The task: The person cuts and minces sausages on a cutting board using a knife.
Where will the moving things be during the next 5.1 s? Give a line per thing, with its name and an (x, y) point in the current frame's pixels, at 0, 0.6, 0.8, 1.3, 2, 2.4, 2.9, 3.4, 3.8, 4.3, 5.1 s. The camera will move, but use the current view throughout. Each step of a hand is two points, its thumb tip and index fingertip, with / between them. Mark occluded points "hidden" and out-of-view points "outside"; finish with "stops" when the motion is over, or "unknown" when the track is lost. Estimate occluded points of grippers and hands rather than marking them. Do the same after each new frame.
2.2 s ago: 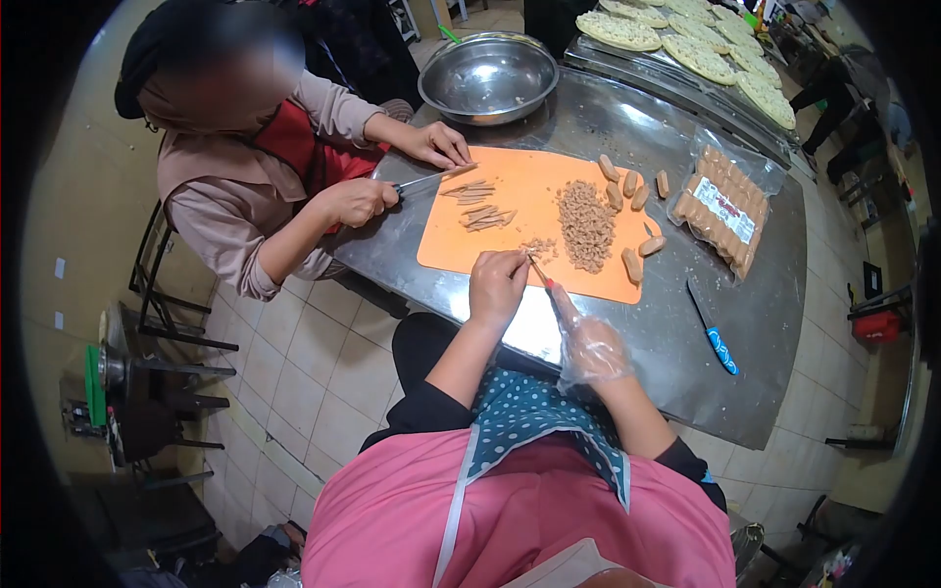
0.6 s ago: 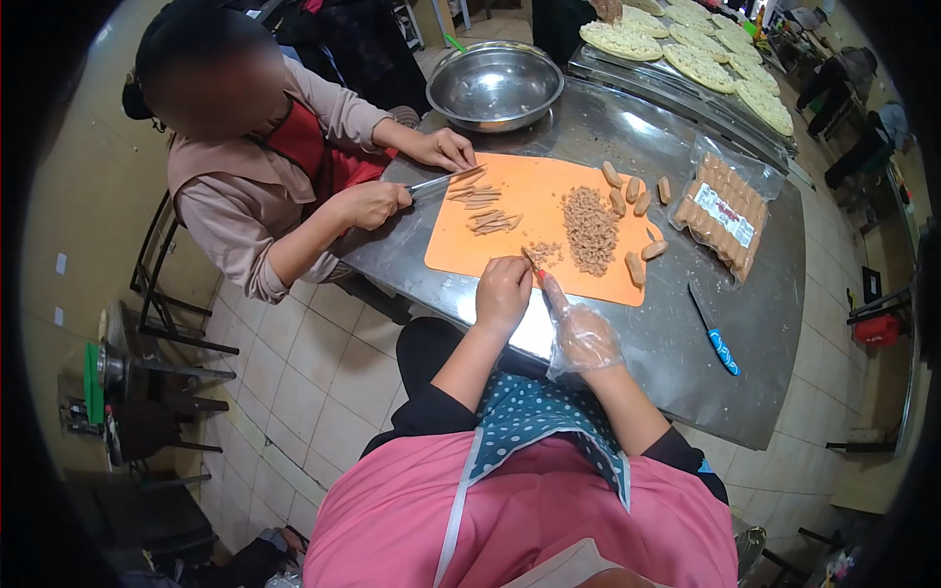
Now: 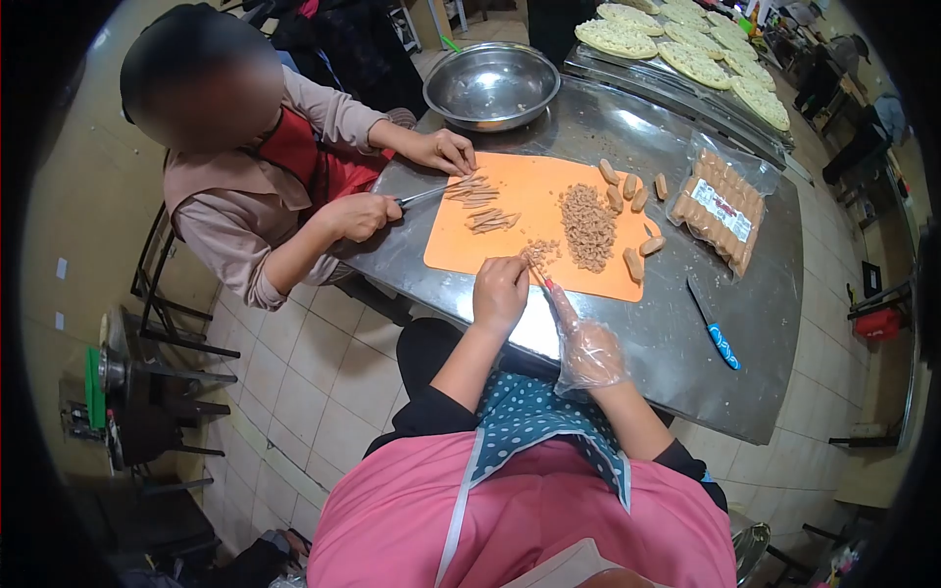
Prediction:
right hand: (574, 342)/(561, 290) (557, 310)/(550, 272) (580, 350)/(568, 301) (560, 325)/(553, 283) (583, 348)/(570, 301) (557, 328)/(550, 287) (581, 355)/(566, 304) (558, 327)/(549, 289) (567, 341)/(551, 288) (574, 343)/(559, 297) (578, 348)/(560, 302)

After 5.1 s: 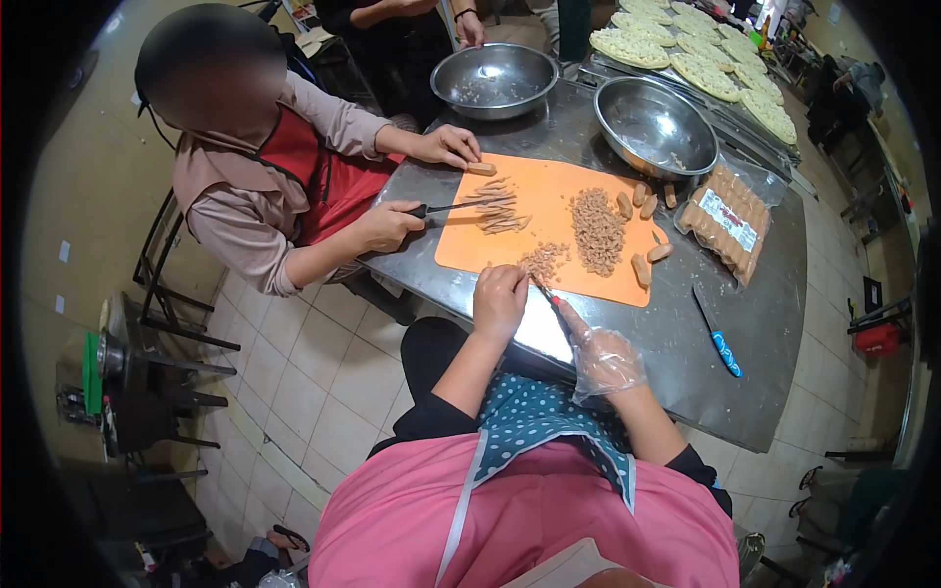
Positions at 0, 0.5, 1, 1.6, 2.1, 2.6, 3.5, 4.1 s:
red-handled knife: (553, 298) (549, 288) (539, 285) (542, 290) (549, 288) (582, 264) (634, 290) (630, 295)
right hand: (585, 350)/(569, 304) (567, 332)/(559, 296) (570, 337)/(550, 289) (577, 351)/(559, 297) (570, 328)/(557, 295) (595, 299)/(590, 267) (645, 328)/(647, 291) (643, 337)/(646, 304)

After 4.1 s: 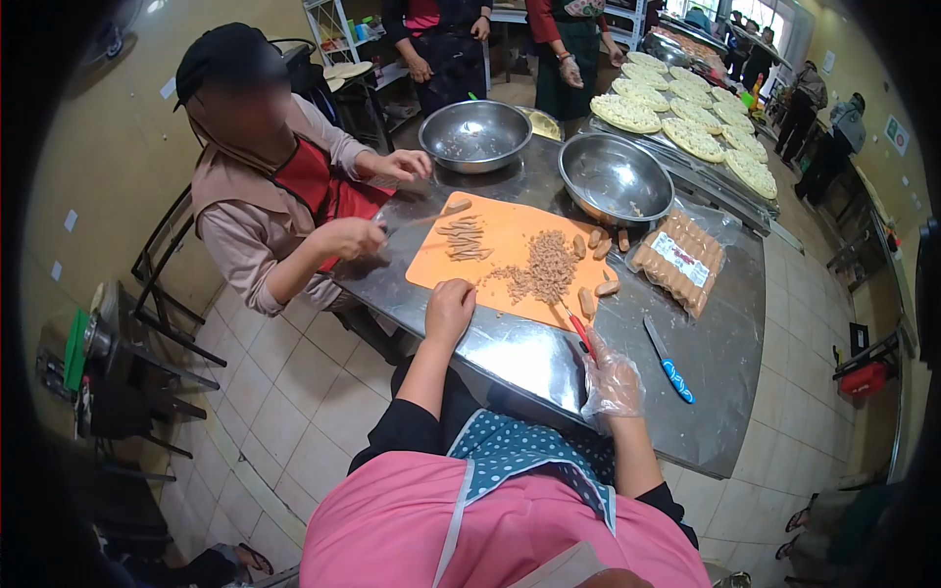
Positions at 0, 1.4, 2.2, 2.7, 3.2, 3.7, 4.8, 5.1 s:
red-handled knife: (576, 323) (630, 336) stops
stainless steel bowl: (475, 135) (475, 135) (475, 135) (475, 135) (480, 136) (501, 148) stops
left hand: (475, 291)/(469, 290) (472, 293)/(469, 292) (467, 284)/(465, 278) (524, 243)/(522, 221) (518, 167)/(525, 158) (518, 188)/(534, 173) (536, 257)/(527, 242) (545, 261)/(530, 243)
right hand: (585, 359)/(590, 330) (537, 339)/(531, 310) (526, 301)/(547, 264) (530, 283)/(566, 253) (544, 280)/(570, 259) (550, 260)/(571, 247) (557, 245)/(567, 233) (552, 240)/(553, 243)

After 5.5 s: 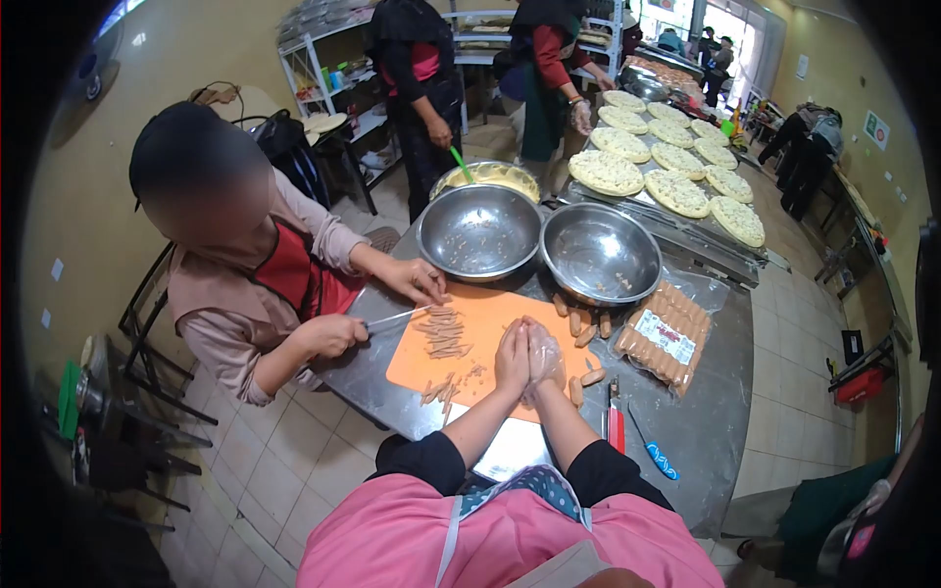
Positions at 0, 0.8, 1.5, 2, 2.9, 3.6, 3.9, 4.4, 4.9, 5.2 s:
pile of diced sausage: (529, 353) (528, 306) (484, 240) stops
small handful of diced sausage: hidden (528, 380) (528, 380) (528, 380) (532, 382) (507, 372) (512, 375) (537, 346) (514, 229) hidden
left hand: (520, 329)/(522, 324) (506, 274)/(514, 269) (433, 207)/(457, 212) (429, 186)/(468, 200) (493, 373)/(490, 360) (486, 375)/(484, 364) (486, 376)/(483, 364) (490, 380)/(487, 367) stops
right hand: (527, 328)/(518, 322) (530, 275)/(520, 269) (469, 208)/(472, 198) (474, 230)/(472, 224) (516, 355)/(507, 343) (490, 362)/(489, 345) (491, 365)/(498, 359) (516, 316)/(518, 324) (501, 202)/(501, 214) (503, 184)/(495, 196)

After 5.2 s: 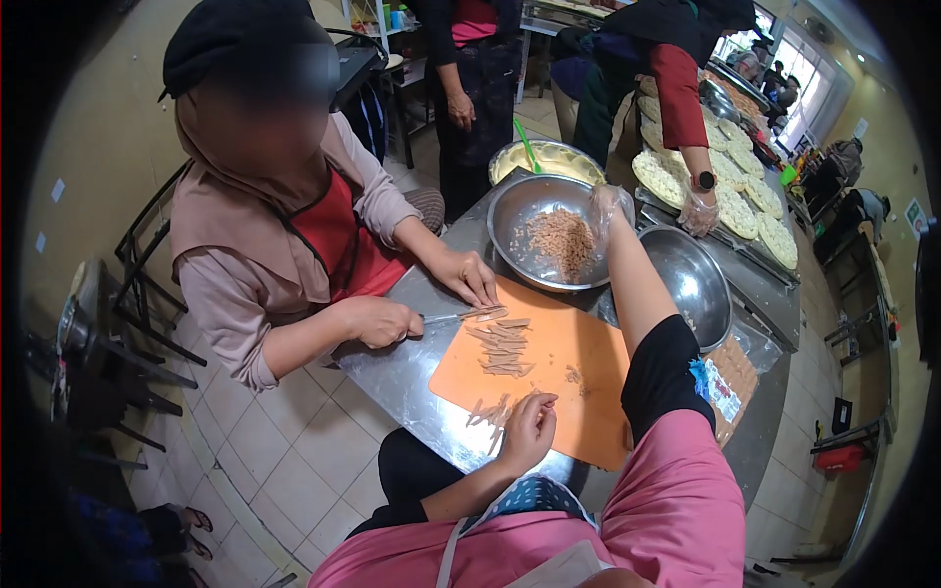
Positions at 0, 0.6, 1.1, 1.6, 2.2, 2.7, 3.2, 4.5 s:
bunch of sausage strips: (490, 415) (490, 415) (490, 415) (490, 415) (490, 415) (490, 415) (490, 415) (556, 394)
right hand: (594, 182)/(580, 191) (610, 204)/(601, 204) (584, 361)/(592, 345) (576, 425)/(571, 407) (583, 375)/(582, 367) (594, 200)/(594, 201) (609, 329)/(602, 305) (644, 474)/(665, 446)

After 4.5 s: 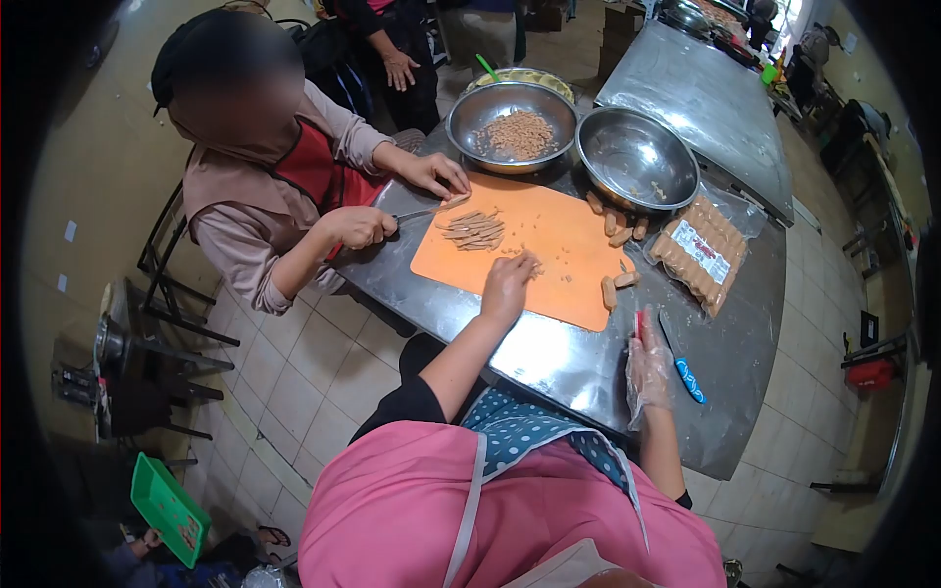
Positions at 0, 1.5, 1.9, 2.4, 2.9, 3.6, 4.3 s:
red-handled knife: (641, 320) (569, 289) (567, 285) (554, 274) (554, 281) (549, 280) (557, 301)
left hand: (525, 275)/(530, 258) (548, 275)/(542, 259) (546, 271)/(544, 263) (545, 271)/(543, 267) (541, 272)/(539, 268) stops
right hand: (631, 338)/(646, 304) (573, 323)/(578, 287) (570, 319)/(575, 282) (566, 313)/(565, 277) (563, 319)/(564, 283) (557, 318)/(559, 281) (570, 349)/(568, 305)

